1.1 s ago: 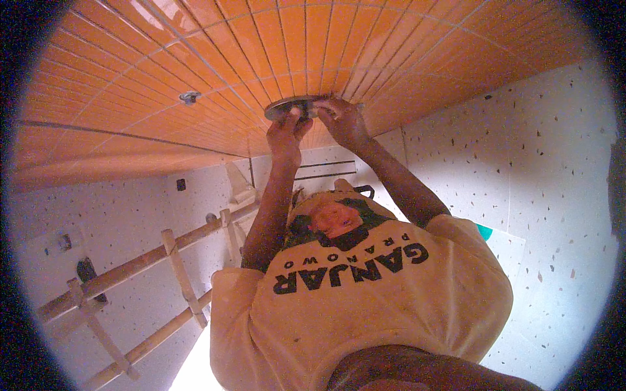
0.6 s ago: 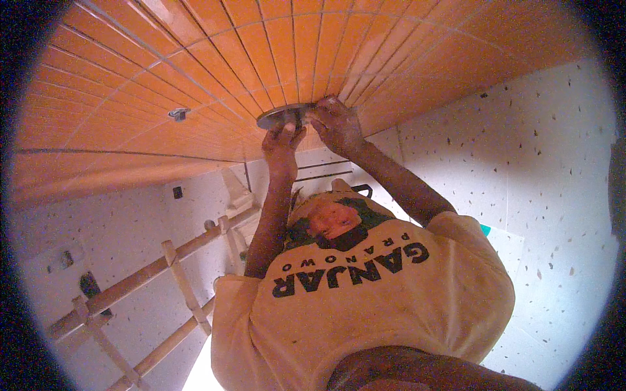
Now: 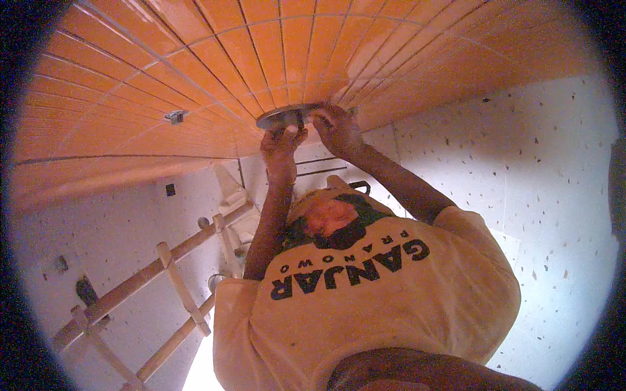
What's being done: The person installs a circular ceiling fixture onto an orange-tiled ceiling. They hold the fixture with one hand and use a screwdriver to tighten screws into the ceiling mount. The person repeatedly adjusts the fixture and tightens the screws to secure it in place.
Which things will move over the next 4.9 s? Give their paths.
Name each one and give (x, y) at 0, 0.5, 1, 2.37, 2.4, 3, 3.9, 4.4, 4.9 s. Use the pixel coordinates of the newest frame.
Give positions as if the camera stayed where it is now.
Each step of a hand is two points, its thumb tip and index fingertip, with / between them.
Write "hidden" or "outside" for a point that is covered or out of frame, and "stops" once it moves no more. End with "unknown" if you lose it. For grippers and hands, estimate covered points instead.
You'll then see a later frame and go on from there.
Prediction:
right hand: (314, 119)/(314, 114) (312, 123)/(314, 115) (315, 124)/(311, 119) (309, 119)/(312, 115) (308, 119)/(312, 116) (313, 120)/(313, 119) (316, 116)/(316, 112) (317, 123)/(317, 119) (328, 128)/(323, 113)

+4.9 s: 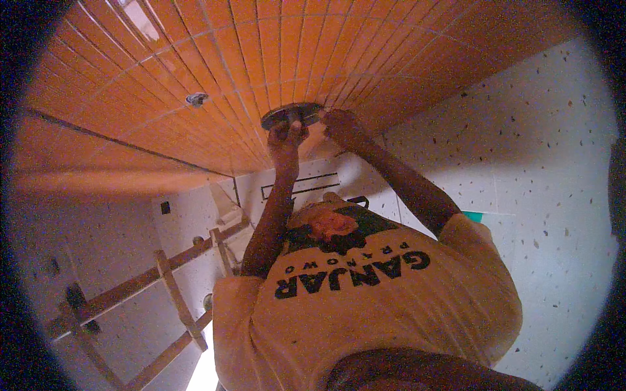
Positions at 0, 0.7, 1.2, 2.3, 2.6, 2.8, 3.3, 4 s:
round metal fixture: (292, 115) (314, 126) stops
left hand: (299, 124)/(296, 123) (297, 132)/(295, 125) (270, 167)/(273, 166) (284, 308)/(286, 310) (285, 325)/(289, 326) (284, 335)/(289, 337) (255, 362)/(260, 363) (206, 387)/(211, 390)
right hand: (326, 132)/(321, 118) (334, 154)/(335, 148) (271, 259)/(270, 254) outside outside outside outside outside

